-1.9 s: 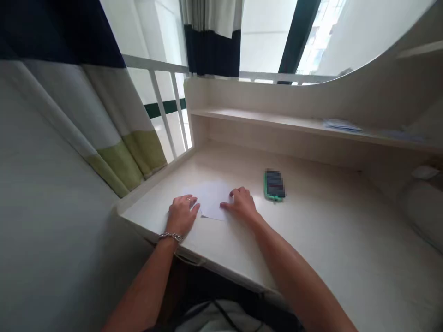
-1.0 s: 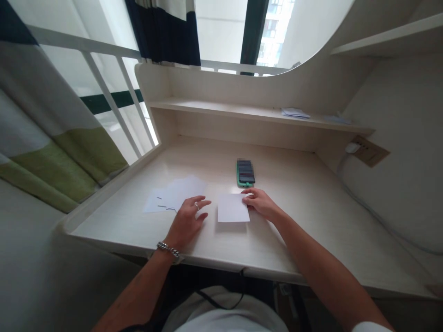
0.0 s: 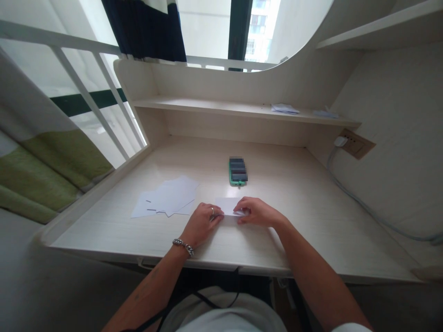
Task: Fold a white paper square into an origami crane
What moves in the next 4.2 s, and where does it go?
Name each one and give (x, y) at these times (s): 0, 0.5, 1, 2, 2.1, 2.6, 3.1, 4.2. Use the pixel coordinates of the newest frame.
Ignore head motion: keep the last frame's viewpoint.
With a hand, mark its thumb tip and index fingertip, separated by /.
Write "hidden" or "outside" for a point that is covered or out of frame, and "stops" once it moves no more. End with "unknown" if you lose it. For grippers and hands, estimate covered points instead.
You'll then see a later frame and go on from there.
left hand: (223, 216)/(226, 216) (221, 203)/(219, 205) (221, 201)/(217, 198) (220, 200)/(214, 200) stops
right hand: (238, 223)/(234, 214) (237, 204)/(237, 204) (237, 203)/(242, 199) (237, 201)/(243, 203) stops

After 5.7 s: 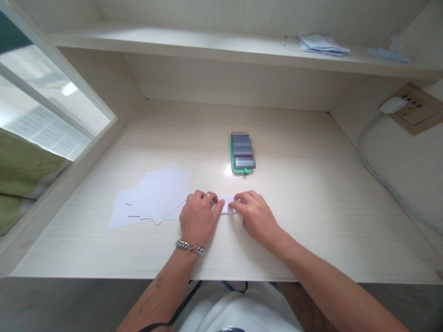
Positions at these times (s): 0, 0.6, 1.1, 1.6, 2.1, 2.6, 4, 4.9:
white paper square: (226, 206) (228, 206) (237, 207) (232, 209) (230, 209) (236, 206) (243, 202) (239, 204)
left hand: (221, 200)/(216, 201) (220, 221)/(229, 209) (232, 233)/(234, 215) (230, 234)/(230, 214) (218, 223)/(221, 210) (226, 218)/(225, 222) (242, 194)/(238, 196) (240, 197)/(237, 198)
right hand: (242, 208)/(230, 209) (228, 223)/(224, 211) (251, 231)/(250, 211) (230, 233)/(232, 209) (231, 233)/(232, 211) (238, 221)/(234, 218) (243, 194)/(243, 198) (244, 195)/(244, 197)

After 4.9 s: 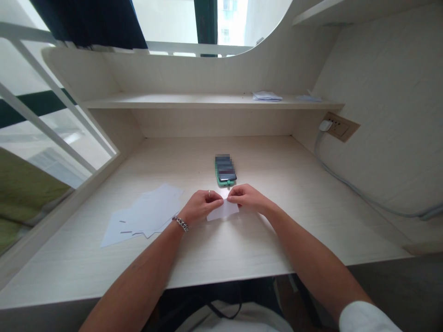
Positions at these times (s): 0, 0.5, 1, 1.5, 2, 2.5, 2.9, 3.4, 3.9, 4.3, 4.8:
white paper square: (224, 209) (231, 198) (225, 197) (219, 202) (223, 200) (219, 204) (216, 204) stops
left hand: (223, 201)/(222, 205) (213, 196)/(210, 199) (222, 195)/(221, 195) (221, 194)/(220, 197) (220, 196)/(219, 196) (222, 196)/(221, 196) (222, 197)/(220, 196) (220, 194)/(219, 191) (219, 194)/(219, 191) (218, 195)/(219, 194) (220, 197)/(220, 194)
right hand: (227, 200)/(228, 203) (238, 189)/(241, 190) (230, 187)/(230, 193) (228, 193)/(228, 191) (228, 191)/(230, 193) (224, 196)/(225, 196) (225, 199)/(224, 198) (226, 196)/(223, 191) (227, 196)/(223, 191) (228, 195)/(224, 190) (223, 197)/(220, 194)

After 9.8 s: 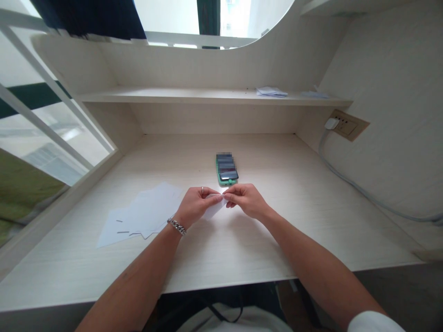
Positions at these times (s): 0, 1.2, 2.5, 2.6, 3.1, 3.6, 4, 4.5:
white paper square: (215, 206) (218, 205) (216, 205) (215, 204) (214, 203) (223, 189) (222, 198) (219, 203)

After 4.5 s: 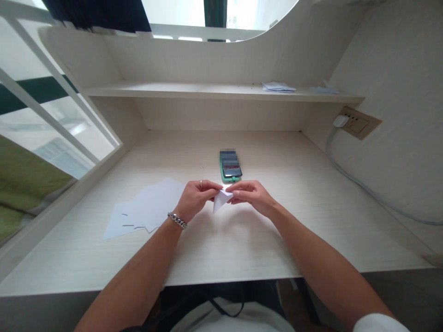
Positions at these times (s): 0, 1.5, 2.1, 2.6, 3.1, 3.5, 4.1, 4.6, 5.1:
right hand: (231, 193)/(225, 191) (224, 196)/(226, 194) (226, 194)/(227, 192) (235, 179)/(231, 185) (226, 192)/(226, 194) (226, 193)/(225, 194) (225, 192)/(227, 197) (224, 191)/(227, 198) (228, 192)/(228, 193)

